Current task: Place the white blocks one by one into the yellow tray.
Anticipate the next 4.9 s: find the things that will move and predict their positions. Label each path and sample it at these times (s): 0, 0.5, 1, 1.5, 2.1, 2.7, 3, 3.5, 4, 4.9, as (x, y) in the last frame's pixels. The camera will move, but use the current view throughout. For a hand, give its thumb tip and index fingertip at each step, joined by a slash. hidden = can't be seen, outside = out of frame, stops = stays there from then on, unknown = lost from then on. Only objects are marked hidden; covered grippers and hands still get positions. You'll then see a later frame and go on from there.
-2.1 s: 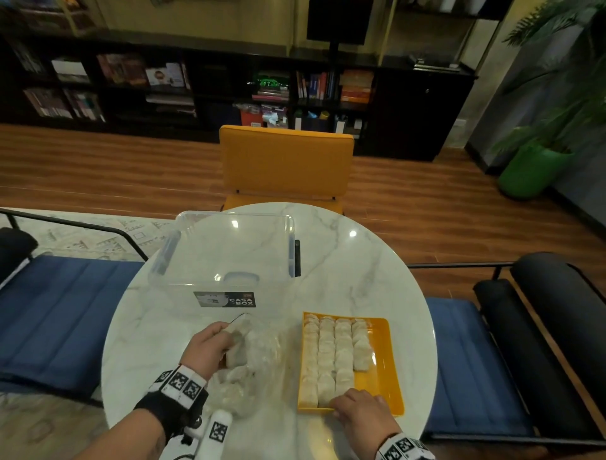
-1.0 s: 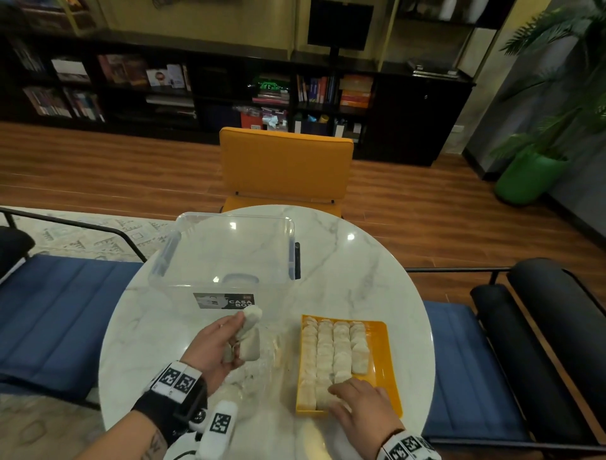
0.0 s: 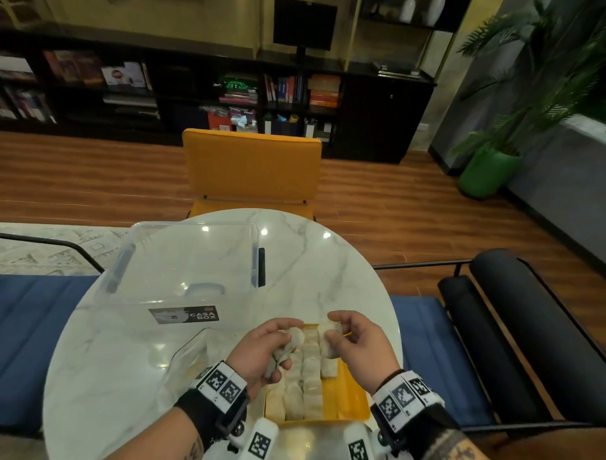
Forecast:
white block: (329, 334) (331, 331) (339, 347) (334, 388) (329, 374) (328, 379) (328, 379) (328, 379) (328, 379) hidden
white block: hidden hidden hidden hidden hidden hidden (294, 343) (298, 345) (314, 360) (330, 384)
left hand: (289, 338)/(303, 330) (331, 342)/(330, 332) (294, 348)/(294, 341) (273, 365)/(266, 347) (273, 364)/(267, 346) (278, 345)/(271, 352) (287, 332)/(288, 343) (302, 359)/(307, 353) (307, 359)/(311, 359) (272, 367)/(264, 354)
right hand: (329, 332)/(329, 317) (325, 337)/(328, 326) (342, 342)/(346, 344) (342, 385)/(337, 385) (336, 361)/(333, 358) (316, 343)/(318, 343) (295, 342)/(300, 351) (303, 334)/(299, 331) (316, 345)/(312, 342) (340, 365)/(331, 365)

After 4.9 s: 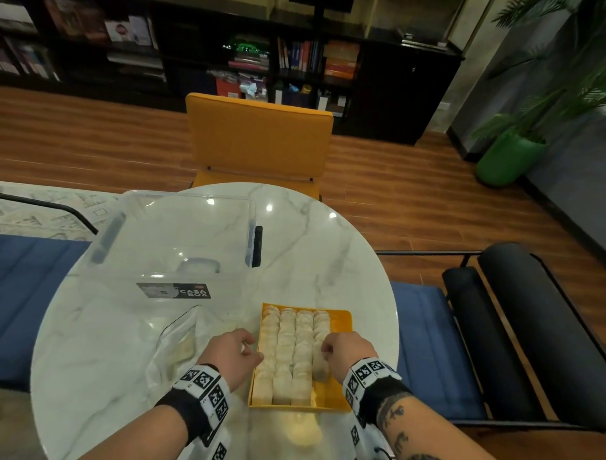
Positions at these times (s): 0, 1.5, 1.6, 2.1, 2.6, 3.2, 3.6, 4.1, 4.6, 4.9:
white block: hidden (269, 355) (271, 354) (306, 328) (318, 335) (322, 387) stops
left hand: (262, 350)/(254, 336) (268, 353)/(272, 300) (260, 349)/(272, 303) (296, 318)/(294, 318) (316, 331)/(318, 301) (269, 339)/(265, 326) (261, 352)/(256, 337) (263, 353)/(257, 335) (275, 350)/(263, 298) (300, 373)/(287, 294)
right hand: (333, 352)/(323, 351) (277, 342)/(280, 352) (284, 336)/(283, 348) (325, 323)/(318, 327) (321, 329)/(318, 325) (333, 379)/(325, 377) (330, 374)/(323, 371) (329, 365)/(325, 362) (295, 337)/(296, 330) (275, 345)/(284, 351)

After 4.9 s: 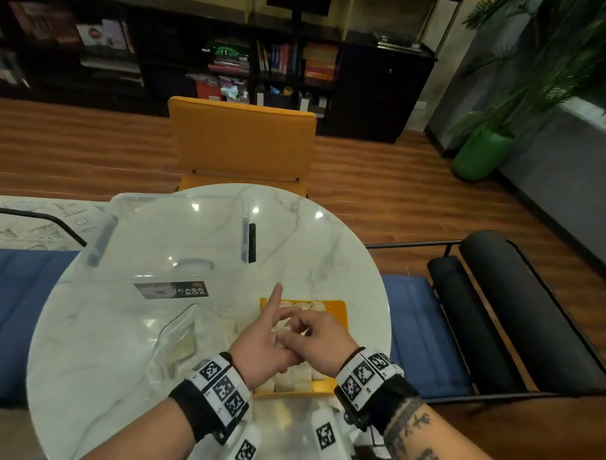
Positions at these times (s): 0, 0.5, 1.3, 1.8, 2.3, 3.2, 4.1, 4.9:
white block: hidden (281, 337) (288, 311) (297, 315) (307, 325) (319, 381) stops
white block: hidden hidden hidden (271, 326) (279, 339) (249, 330) (277, 331) (296, 329)
left hand: (302, 358)/(285, 284) (289, 339)/(295, 321) (295, 317)/(295, 315) (300, 325)/(300, 309) (309, 343)/(306, 322) (259, 342)/(243, 310) (287, 335)/(282, 325) (294, 331)/(294, 335)
right hand: (277, 332)/(286, 338) (290, 324)/(274, 319) (301, 303)/(305, 314) (297, 311)/(305, 314) (307, 316)/(307, 316) (323, 368)/(318, 367) (297, 326)/(294, 311) (302, 318)/(300, 319)

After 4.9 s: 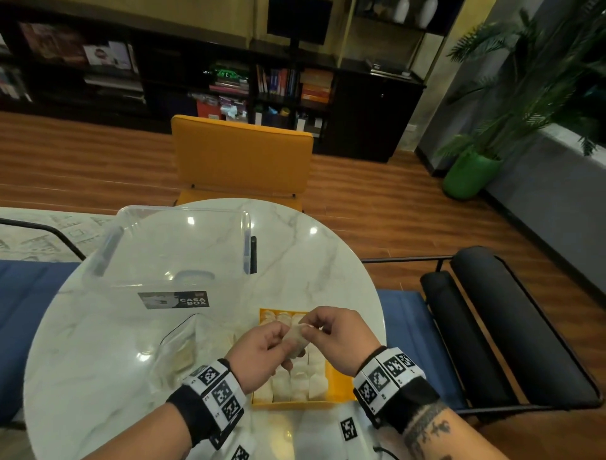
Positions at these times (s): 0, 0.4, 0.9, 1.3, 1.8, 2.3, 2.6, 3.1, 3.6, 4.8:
clear plastic bag: (181, 353) (181, 353) (181, 353) (181, 353) (181, 353) (181, 353) (181, 353) (181, 353) (181, 353) (196, 359)
white block: (296, 337) (335, 324) (330, 326) (329, 321) (329, 322) (330, 318) (330, 322) stops
left hand: (294, 339)/(295, 343) (262, 344)/(262, 320) (261, 351)/(259, 320) (262, 350)/(260, 318) (262, 348)/(262, 317) (262, 348)/(261, 316) (262, 347)/(262, 316) (263, 347)/(262, 315) (263, 347)/(262, 316) (223, 372)/(211, 333)
right hand: (302, 326)/(300, 328) (339, 317)/(338, 316) (334, 319)/(331, 320) (332, 312)/(334, 310) (329, 318)/(330, 306) (333, 307)/(331, 307) (338, 328)/(338, 330) (332, 317)/(331, 314) (334, 316)/(333, 309) (287, 397)/(285, 397)

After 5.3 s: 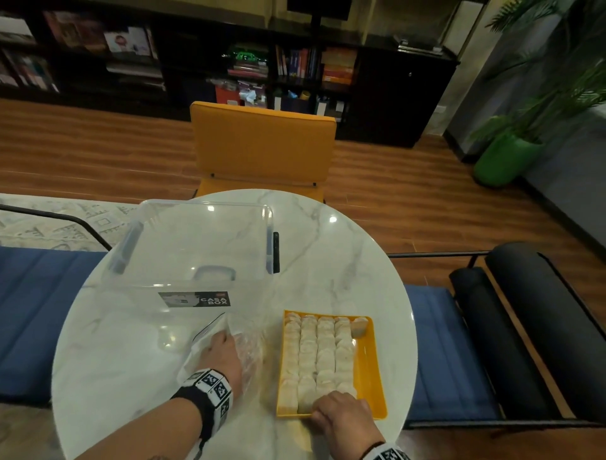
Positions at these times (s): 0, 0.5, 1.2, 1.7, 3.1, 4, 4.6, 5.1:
clear plastic bag: (223, 353) (225, 356) (220, 371) (222, 388) (208, 360) stops
white block: hidden hidden hidden hidden (344, 321) (367, 353) (357, 335) (357, 332)
left hand: (247, 360)/(230, 328) (234, 366)/(225, 341) (222, 386)/(220, 378) (239, 412)/(224, 407) (340, 317)/(336, 315) (290, 342)/(282, 326) stops
right hand: (312, 414)/(312, 407) (313, 408)/(312, 402) (312, 408)/(311, 404) (311, 408)/(311, 406) (354, 313)/(352, 316) (371, 347)/(367, 345) (359, 324)/(359, 324) (360, 316)/(362, 320)

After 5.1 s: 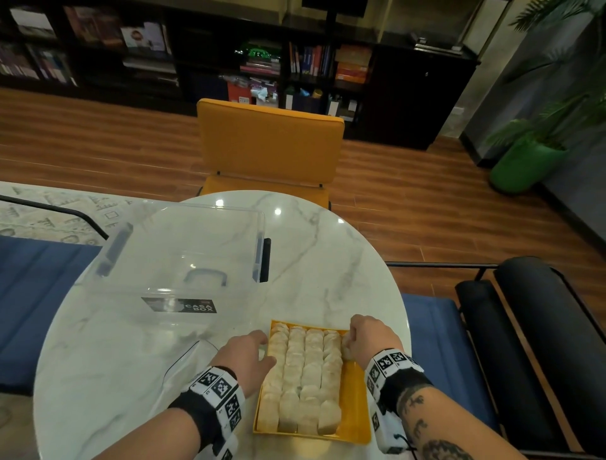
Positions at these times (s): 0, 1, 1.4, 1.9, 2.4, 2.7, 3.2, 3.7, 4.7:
white block: hidden (288, 366) (284, 365) (301, 359) (348, 358) (348, 365) (347, 351) (348, 352) hidden
left hand: (275, 353)/(268, 337) (285, 373)/(297, 352) (284, 368)/(293, 353) (307, 377)/(292, 381) (274, 358)/(262, 340) (274, 363)/(266, 344) (274, 365)/(268, 344) (277, 350)/(269, 344) (296, 375)/(295, 366)
right hand: (350, 331)/(352, 335) (291, 361)/(295, 363) (286, 372)/(288, 376) (311, 355)/(305, 343) (351, 352)/(352, 353) (355, 362)/(351, 364) (357, 343)/(353, 341) (354, 337)/(356, 341) (313, 376)/(319, 364)

